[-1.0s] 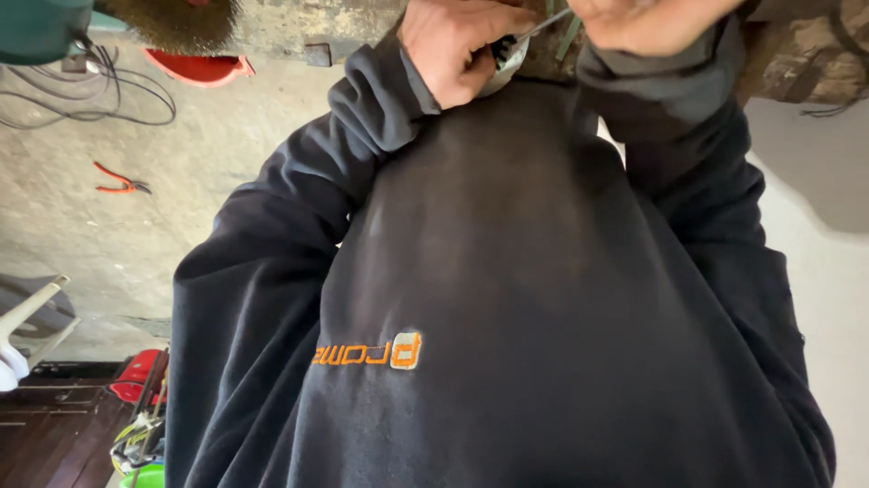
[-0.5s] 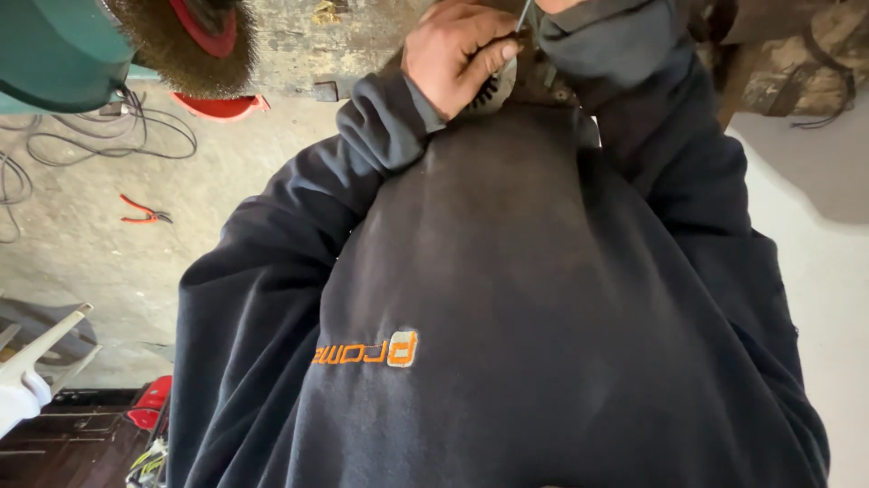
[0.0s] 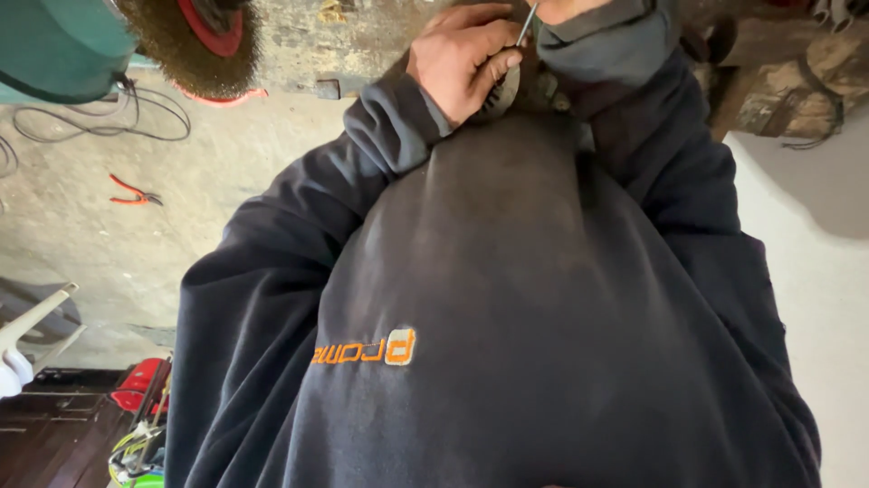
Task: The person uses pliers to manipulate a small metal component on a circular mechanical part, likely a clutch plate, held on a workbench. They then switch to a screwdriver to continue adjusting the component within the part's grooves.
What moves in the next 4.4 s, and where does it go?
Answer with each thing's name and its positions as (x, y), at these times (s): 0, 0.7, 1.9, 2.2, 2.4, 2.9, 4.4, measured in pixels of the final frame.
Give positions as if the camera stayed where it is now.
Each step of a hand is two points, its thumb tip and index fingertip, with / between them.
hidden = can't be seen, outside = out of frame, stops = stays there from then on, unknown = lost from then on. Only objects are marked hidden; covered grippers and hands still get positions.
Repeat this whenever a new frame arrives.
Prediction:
slotted metal stator ring: (494, 84) (495, 85) (507, 67) (504, 68) (505, 69) hidden (438, 70)
screwdriver with black and orange handle: (531, 14) (526, 121) (539, 177) (532, 178) (532, 176) (502, 100) (425, 11)
left hand: (515, 58)/(515, 37) (500, 95)/(535, 42) (506, 110)/(536, 32) (501, 108)/(532, 35) (508, 109)/(531, 41) (510, 106)/(535, 21) (425, 27)/(439, 5)
right hand: outside/(544, 29) (539, 148)/(524, 149) (567, 269)/(544, 223) (557, 273)/(540, 223) (564, 270)/(536, 221) (531, 119)/(514, 132) unknown

